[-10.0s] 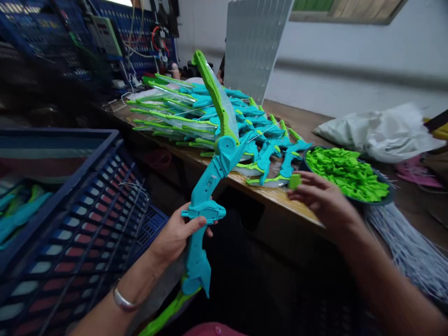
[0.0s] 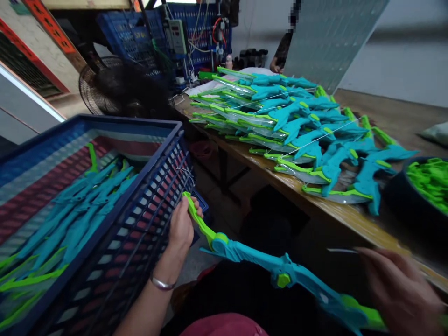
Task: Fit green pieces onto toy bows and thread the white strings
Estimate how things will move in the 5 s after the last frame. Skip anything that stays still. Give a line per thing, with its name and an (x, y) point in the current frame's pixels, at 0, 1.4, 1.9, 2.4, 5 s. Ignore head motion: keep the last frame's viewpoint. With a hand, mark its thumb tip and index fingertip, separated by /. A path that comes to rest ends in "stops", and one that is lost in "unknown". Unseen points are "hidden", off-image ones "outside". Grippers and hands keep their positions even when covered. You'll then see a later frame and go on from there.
teal and green toy bow: (283, 270) (176, 262) (177, 255) (204, 236) (184, 245)
white string: hidden (189, 260) (189, 266) (324, 323) hidden
left hand: (188, 193)/(194, 200) (158, 252)/(194, 259) (161, 244)/(193, 256) (177, 223)/(207, 235) (188, 230)/(196, 234)

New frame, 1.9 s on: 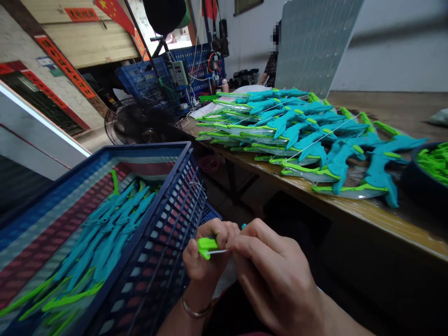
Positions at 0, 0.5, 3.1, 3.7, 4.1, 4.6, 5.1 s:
teal and green toy bow: (206, 247) (226, 231) (209, 245) (213, 266) (216, 260) (220, 282) (232, 289)
white string: (218, 252) (335, 285) hidden hidden hidden (295, 270) (317, 267)
left hand: (195, 238)/(219, 250) (204, 221)/(228, 231) (211, 230)/(217, 236) (213, 233)/(219, 235) (220, 231)/(226, 237) (217, 234)/(222, 242) (218, 228)/(220, 240)
right hand: (239, 256)/(233, 263) (229, 235)/(223, 235) (221, 234)/(219, 247) (219, 238)/(212, 240) (227, 228)/(228, 233) (224, 239)/(215, 237) (225, 236)/(217, 232)

